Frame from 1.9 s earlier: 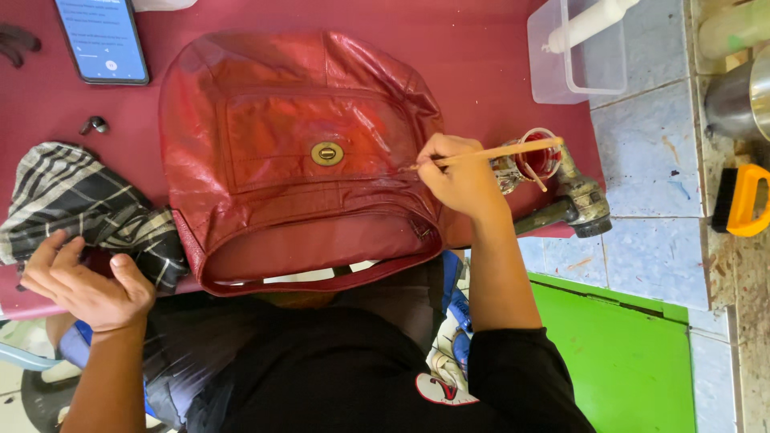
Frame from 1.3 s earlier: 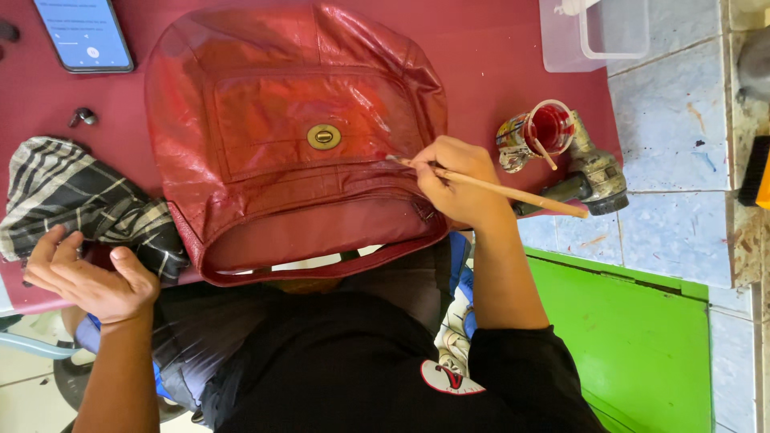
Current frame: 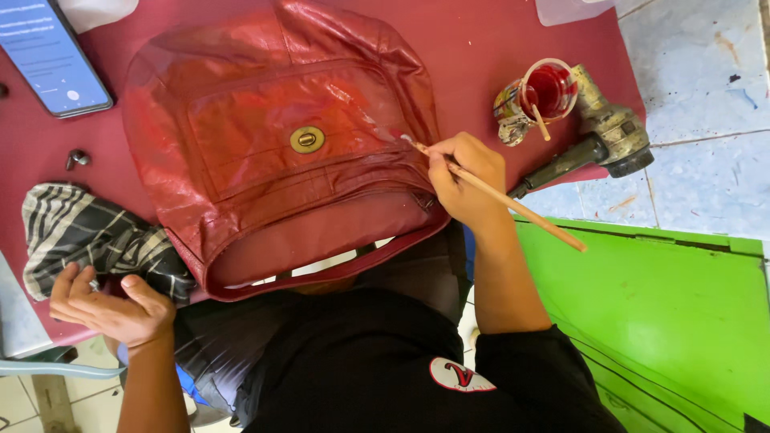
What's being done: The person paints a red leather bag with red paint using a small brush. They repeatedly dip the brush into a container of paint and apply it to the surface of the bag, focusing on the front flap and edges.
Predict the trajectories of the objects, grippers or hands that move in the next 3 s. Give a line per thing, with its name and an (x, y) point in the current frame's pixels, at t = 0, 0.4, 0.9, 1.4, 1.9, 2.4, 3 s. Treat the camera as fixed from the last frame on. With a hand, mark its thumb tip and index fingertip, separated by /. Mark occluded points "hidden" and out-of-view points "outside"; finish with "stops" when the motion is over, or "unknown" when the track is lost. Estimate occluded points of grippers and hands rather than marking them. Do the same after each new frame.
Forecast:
small wooden-handled paintbrush: (491, 192) (473, 178) (470, 178) (471, 171) (488, 164) (487, 175) (501, 186)
right hand: (435, 155)/(428, 162) (414, 151)/(412, 156) (422, 155)/(419, 160) (419, 146)/(415, 156) (431, 149)/(428, 154) (438, 152)/(432, 157) (444, 158)/(442, 165)

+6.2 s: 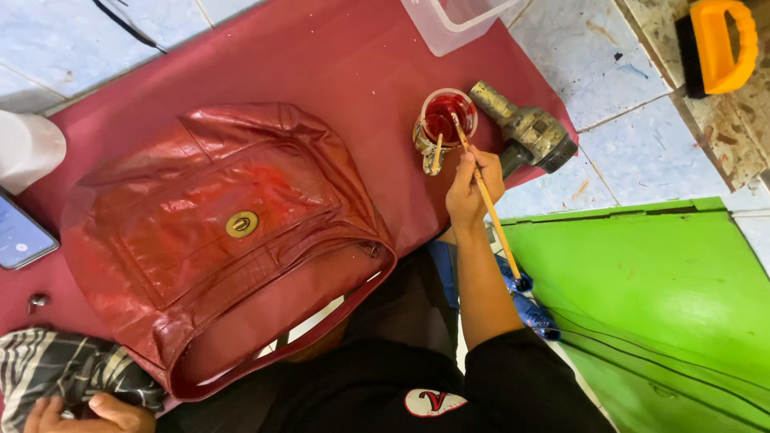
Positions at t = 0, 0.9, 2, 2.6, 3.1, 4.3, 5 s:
small wooden-handled paintbrush: (485, 195) (493, 253) (385, 156) (397, 167) (391, 226) (377, 238) (368, 237)
left hand: (93, 397)/(58, 398) (64, 429)/(40, 420) (88, 414)/(60, 409) (103, 406)/(67, 408) unknown
right hand: (472, 156)/(469, 152) (457, 213)/(452, 214) (330, 156)/(324, 164) (341, 173)/(337, 181) (343, 205)/(339, 210) (324, 217)/(322, 221) (315, 221)/(314, 225)

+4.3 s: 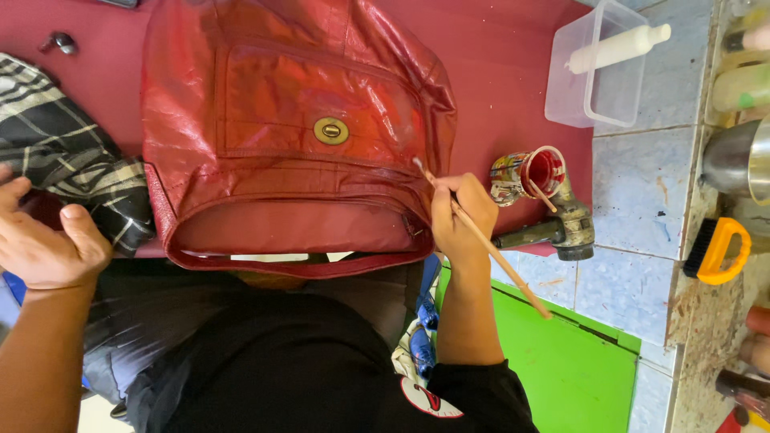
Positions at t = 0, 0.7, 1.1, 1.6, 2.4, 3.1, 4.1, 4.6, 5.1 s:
small wooden-handled paintbrush: (480, 236) (474, 231) (469, 205) (508, 201) (508, 182) (475, 192) (470, 138) (477, 95) (506, 106)
left hand: (71, 209)/(19, 182) (69, 208)/(20, 180) (65, 207)/(20, 179) (68, 209)/(21, 181) (71, 205)/(27, 181) (70, 206)/(32, 182) (67, 208)/(25, 182) (74, 210)/(29, 184) (83, 208)/(41, 181)
right hand: (444, 188)/(436, 189) (436, 186)/(428, 188) (442, 164)/(434, 169) (469, 159)/(456, 161) (465, 139)/(454, 144) (437, 149)/(431, 155) (427, 109)/(420, 113) (429, 76)/(424, 87) (460, 88)/(456, 98)

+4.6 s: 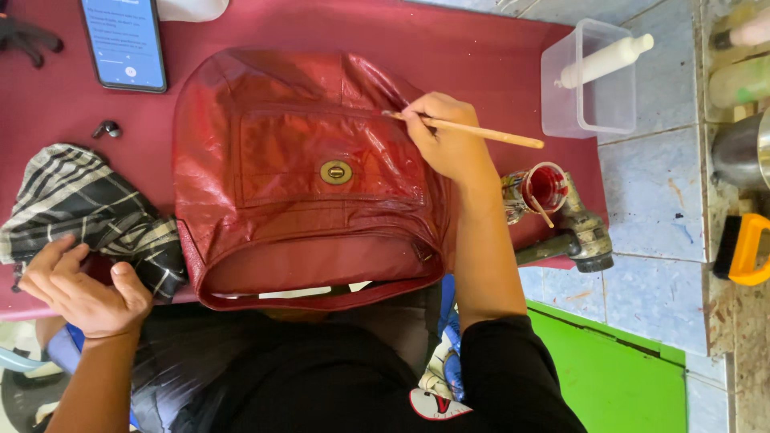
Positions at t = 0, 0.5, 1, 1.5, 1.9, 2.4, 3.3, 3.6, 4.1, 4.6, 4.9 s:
small wooden-handled paintbrush: (461, 127) (491, 133) (488, 149) (478, 155) (467, 165) (490, 159) (489, 159) (483, 151) (494, 141) (503, 149) (508, 145)
left hand: (119, 270)/(84, 251) (126, 267)/(93, 247) (122, 263)/(91, 248) (124, 265)/(95, 251) (122, 265)/(94, 251) (124, 267)/(96, 253) (126, 266)/(95, 250) (124, 266)/(96, 252) (130, 264)/(100, 250) (141, 265)/(108, 250) (139, 264)/(108, 250)
right hand: (414, 116)/(411, 126) (446, 121)/(443, 132) (441, 140)/(436, 148) (439, 151)/(435, 158) (431, 151)/(425, 160) (443, 152)/(440, 161) (446, 140)/(443, 149) (443, 137)/(439, 148) (453, 132)/(450, 142) (459, 136)/(455, 146) (465, 138)/(462, 148)

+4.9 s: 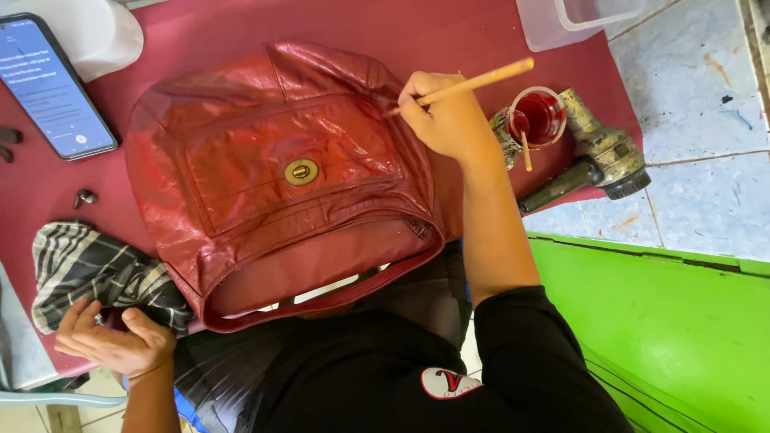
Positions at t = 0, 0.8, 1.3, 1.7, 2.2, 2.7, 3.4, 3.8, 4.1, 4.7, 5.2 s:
small wooden-handled paintbrush: (458, 88) (464, 100) (495, 169) (471, 249) (466, 265) (478, 276) (441, 276) (433, 274) (440, 272) (433, 240) (420, 231)
left hand: (124, 315)/(104, 307) (126, 314)/(105, 305) (136, 310)/(113, 303) (139, 308)/(115, 301) (140, 309)/(115, 303) (140, 309)/(113, 303) (142, 308)/(117, 300) (141, 307)/(116, 300) (135, 307)/(111, 300) stops
right hand: (408, 96)/(408, 108) (412, 93)/(413, 106) (435, 150)/(432, 159) (435, 201)/(431, 208) (434, 212)/(431, 218) (437, 215)/(432, 222) (415, 228)/(411, 224) (408, 222)/(406, 226) (409, 217)/(404, 217) (402, 189)/(398, 193) (390, 184)/(387, 188)

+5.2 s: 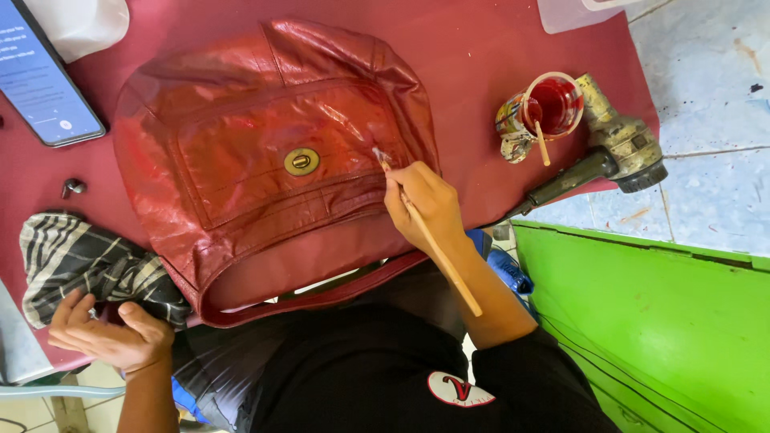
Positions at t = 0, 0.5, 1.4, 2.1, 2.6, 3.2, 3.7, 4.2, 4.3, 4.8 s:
small wooden-handled paintbrush: (426, 229) (456, 172) (450, 152) (487, 114) (525, 182) (480, 229) (439, 230) (399, 176) (383, 169) (389, 168)
left hand: (121, 309)/(97, 299) (114, 315)/(92, 303) (106, 318)/(85, 306) (109, 315)/(86, 305) (112, 313)/(86, 301) (111, 313)/(88, 303) (106, 316)/(83, 305) stops
right hand: (394, 177)/(392, 183) (410, 133)/(404, 141) (397, 123)/(393, 131) (427, 93)/(421, 105) (451, 152)/(442, 160) (429, 188)/(423, 194) (394, 191)/(390, 196) (356, 141)/(348, 143) (341, 135)/(335, 135) (328, 141)/(329, 149)

